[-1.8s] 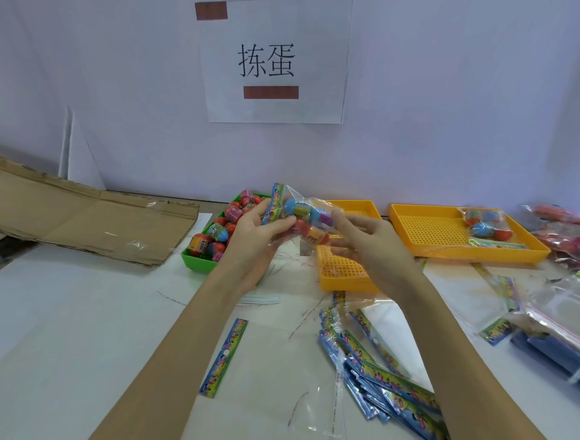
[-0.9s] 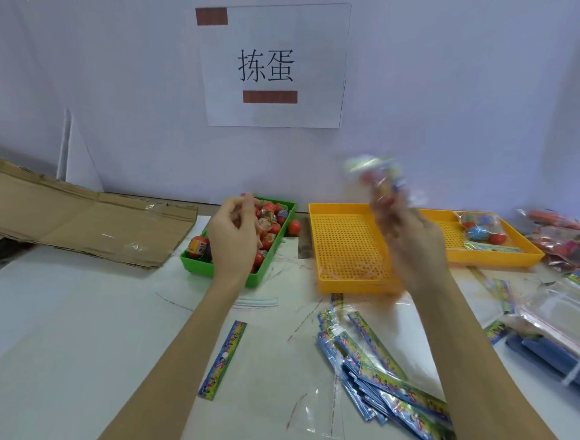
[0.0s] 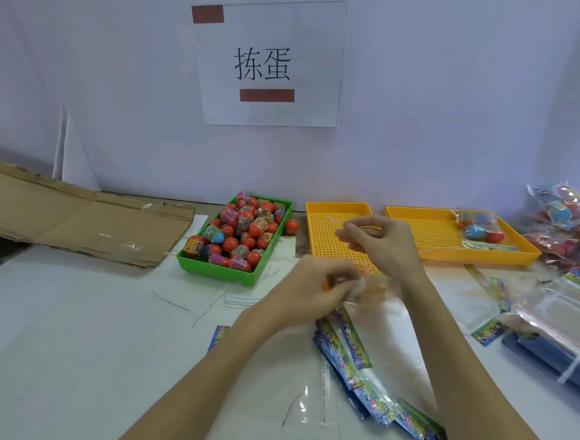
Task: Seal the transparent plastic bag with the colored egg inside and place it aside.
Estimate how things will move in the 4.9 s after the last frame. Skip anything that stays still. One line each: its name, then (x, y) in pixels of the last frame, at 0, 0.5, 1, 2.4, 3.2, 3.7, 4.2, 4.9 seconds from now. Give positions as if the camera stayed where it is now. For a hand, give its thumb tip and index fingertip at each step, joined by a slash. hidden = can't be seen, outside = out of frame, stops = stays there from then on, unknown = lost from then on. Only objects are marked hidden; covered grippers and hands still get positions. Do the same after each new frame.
clear plastic bag with colorful header: (362, 292) (313, 233) (312, 232) (325, 246) (312, 242) (318, 239) (304, 228) (314, 221)
left hand: (350, 280)/(356, 286) (295, 241)/(309, 225) (294, 245)/(311, 232) (317, 223)/(304, 238) (325, 239)/(297, 243) (299, 228)/(305, 225) (302, 218)/(269, 190) (303, 220)/(301, 213)
right hand: (349, 225)/(347, 224) (332, 231)/(331, 236) (334, 227)/(329, 233) (378, 196)/(349, 214) (337, 196)/(330, 205) (343, 195)/(319, 239) (334, 217)/(329, 207) (338, 218)/(321, 217)

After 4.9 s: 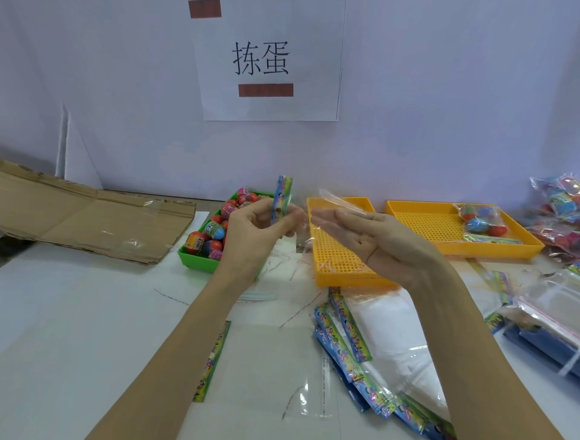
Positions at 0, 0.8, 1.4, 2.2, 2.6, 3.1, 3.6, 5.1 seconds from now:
clear plastic bag with colorful header: (313, 216) (311, 219) (307, 240) (305, 255) (298, 258) (315, 269) (312, 268) hidden
red egg with brown wrapper: hidden hidden hidden (246, 213) (279, 192) (338, 203) (324, 215) hidden
left hand: (303, 215)/(300, 208) (295, 209)/(291, 210) (322, 245)/(312, 226) (288, 264)/(305, 251) (316, 256)/(317, 253) (334, 251)/(323, 238) (336, 252)/(325, 233) unknown
right hand: (337, 212)/(320, 212) (330, 210)/(309, 211) (313, 218)/(302, 230) (261, 224)/(250, 211) (278, 193)/(279, 186) (335, 214)/(331, 186) (317, 221)/(327, 203) unknown

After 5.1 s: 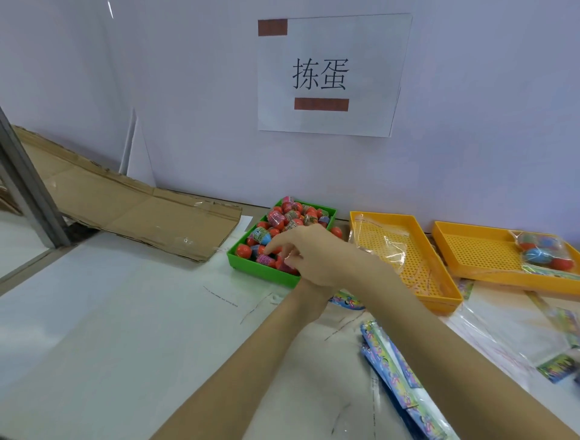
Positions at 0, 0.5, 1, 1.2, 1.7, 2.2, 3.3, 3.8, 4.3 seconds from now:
clear plastic bag with colorful header: hidden hidden (360, 265) (360, 265) (361, 267) (360, 269) (359, 291) (363, 275) (366, 257)
red egg with pink wrapper: (287, 265) (331, 239) (381, 209) (386, 217) (374, 246) (362, 266) hidden hidden (365, 264)

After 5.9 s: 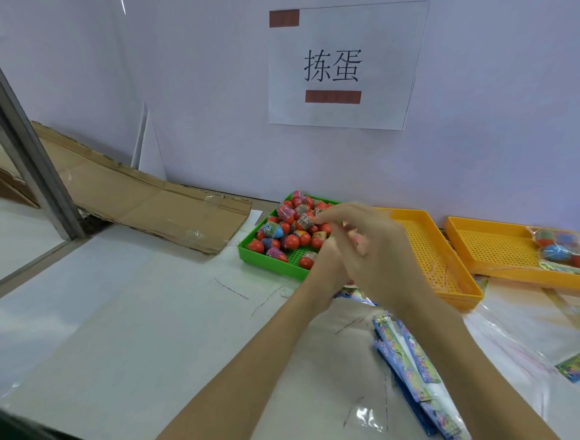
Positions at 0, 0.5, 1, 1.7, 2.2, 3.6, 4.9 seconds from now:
clear plastic bag with colorful header: (355, 286) (359, 272) (364, 256) (364, 247) (367, 239) (366, 267) (358, 276)
red egg with brown wrapper: hidden hidden (353, 270) hidden hidden (355, 277) (340, 282)
red egg with pink wrapper: hidden hidden (369, 267) (368, 263) (363, 258) (376, 281) (356, 291)
red egg with dark patterned wrapper: hidden hidden (355, 236) (357, 241) (356, 234) (358, 249) (355, 267)
red egg with purple-pink wrapper: (276, 255) (328, 231) (387, 203) (393, 213) (390, 229) (377, 255) (375, 272)

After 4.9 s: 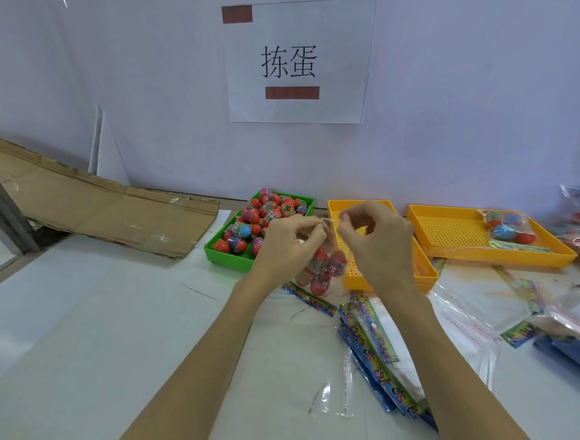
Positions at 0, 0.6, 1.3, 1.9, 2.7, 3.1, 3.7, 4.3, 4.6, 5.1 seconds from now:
clear plastic bag with colorful header: (321, 269) (307, 250) (316, 279) (310, 282) (317, 270) (314, 260) (319, 259) (330, 246) (339, 246) (342, 243)
red egg with brown wrapper: (304, 275) (295, 263) hidden hidden (306, 273) (302, 267) (305, 267) (315, 256) (324, 257) (327, 253)
red egg with pink wrapper: (320, 283) (311, 263) (317, 298) (311, 296) (320, 282) (319, 270) (321, 272) (335, 258) (345, 259) (348, 253)
red egg with dark patterned wrapper: (318, 259) (301, 241) (315, 267) (307, 269) (307, 255) (306, 246) (313, 244) (324, 230) (331, 231) (333, 232)
red egg with purple-pink wrapper: (336, 263) (318, 238) hidden hidden (323, 259) (324, 248) (333, 251) (345, 233) (353, 232) (355, 231)
left hand: (317, 226)/(330, 233) (284, 211)/(302, 218) (337, 226)/(353, 237) (322, 228)/(335, 245) (300, 220)/(317, 229) (286, 220)/(300, 226) (301, 222)/(319, 228) (310, 210)/(316, 209) (313, 213)/(318, 204) (304, 216)/(314, 207)
right hand: (345, 215)/(343, 217) (378, 234)/(380, 229) (355, 220)/(355, 223) (366, 242)/(364, 242) (360, 234)/(346, 234) (330, 232)/(331, 229) (344, 232)/(339, 235) (360, 215)/(356, 211) (372, 212)/(365, 203) (376, 215)/(369, 214)

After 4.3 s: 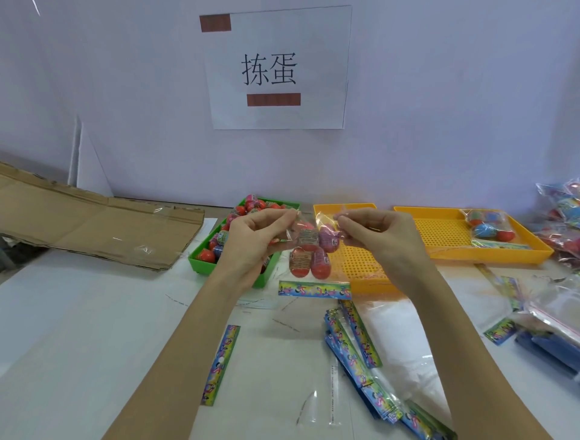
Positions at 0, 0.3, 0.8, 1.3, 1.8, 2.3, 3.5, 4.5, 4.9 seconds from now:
clear plastic bag with colorful header: (314, 252) (323, 252) (325, 249) (325, 250) (322, 255) (315, 244) (306, 254) (288, 266) (283, 269)
red egg with brown wrapper: (300, 262) (308, 264) (312, 260) (313, 262) (311, 269) (318, 259) (293, 263) (268, 272) (265, 274)
red egg with pink wrapper: (320, 264) (329, 265) (331, 259) (331, 259) (329, 264) (325, 243) (312, 261) (285, 277) (280, 280)
red egg with dark patterned wrapper: (307, 236) (314, 237) (316, 238) (316, 239) (309, 246) (296, 248) (296, 240) (282, 253) (283, 256)
red egg with purple-pink wrapper: (329, 239) (336, 237) (338, 236) (336, 236) (327, 242) (307, 232) (316, 240) (301, 255) (299, 262)
left hand: (293, 217)/(299, 216) (296, 220)/(301, 210) (287, 223)/(296, 214) (290, 210)/(297, 213) (301, 226)/(293, 213) (294, 219)/(298, 219) (299, 234)/(311, 219) (298, 230)/(308, 230) (301, 234)/(312, 235)
right hand: (342, 220)/(338, 216) (354, 217)/(346, 208) (358, 220)/(350, 219) (349, 217)/(347, 219) (335, 222)/(337, 212) (335, 222)/(330, 231) (330, 230)/(321, 214) (323, 235)/(311, 226) (317, 241)/(313, 238)

